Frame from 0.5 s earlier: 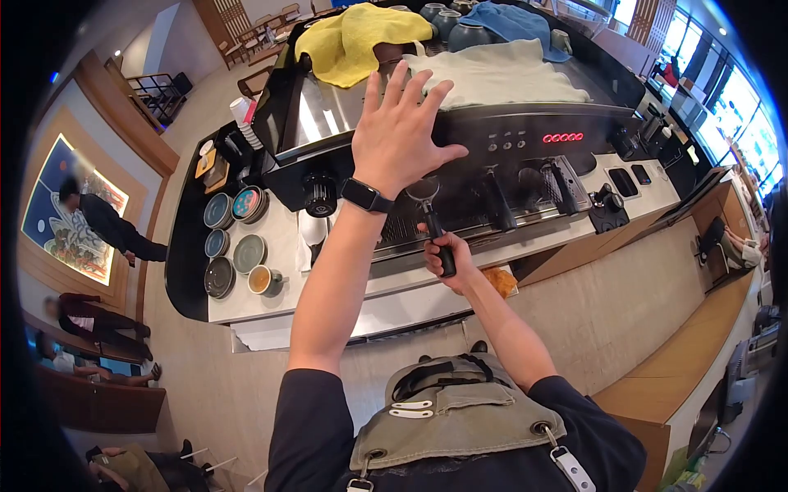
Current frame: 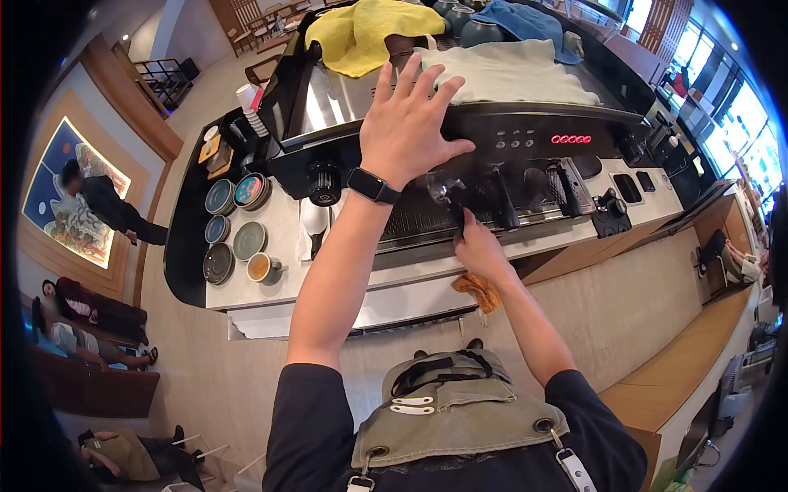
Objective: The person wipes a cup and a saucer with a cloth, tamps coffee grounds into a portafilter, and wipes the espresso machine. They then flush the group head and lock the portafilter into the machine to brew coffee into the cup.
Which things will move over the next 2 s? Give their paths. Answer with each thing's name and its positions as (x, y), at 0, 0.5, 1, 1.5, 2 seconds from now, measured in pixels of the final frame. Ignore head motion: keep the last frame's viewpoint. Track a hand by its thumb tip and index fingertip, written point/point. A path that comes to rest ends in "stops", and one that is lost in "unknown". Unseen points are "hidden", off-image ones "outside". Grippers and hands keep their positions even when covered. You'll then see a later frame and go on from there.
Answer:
black-handled portafilter: (452, 204) (439, 209) (444, 217) (459, 207) (471, 206)
right hand: (455, 234)/(455, 217) (445, 206)/(435, 207) (437, 224)/(436, 224) (464, 237)/(474, 215) (476, 236)/(476, 224)

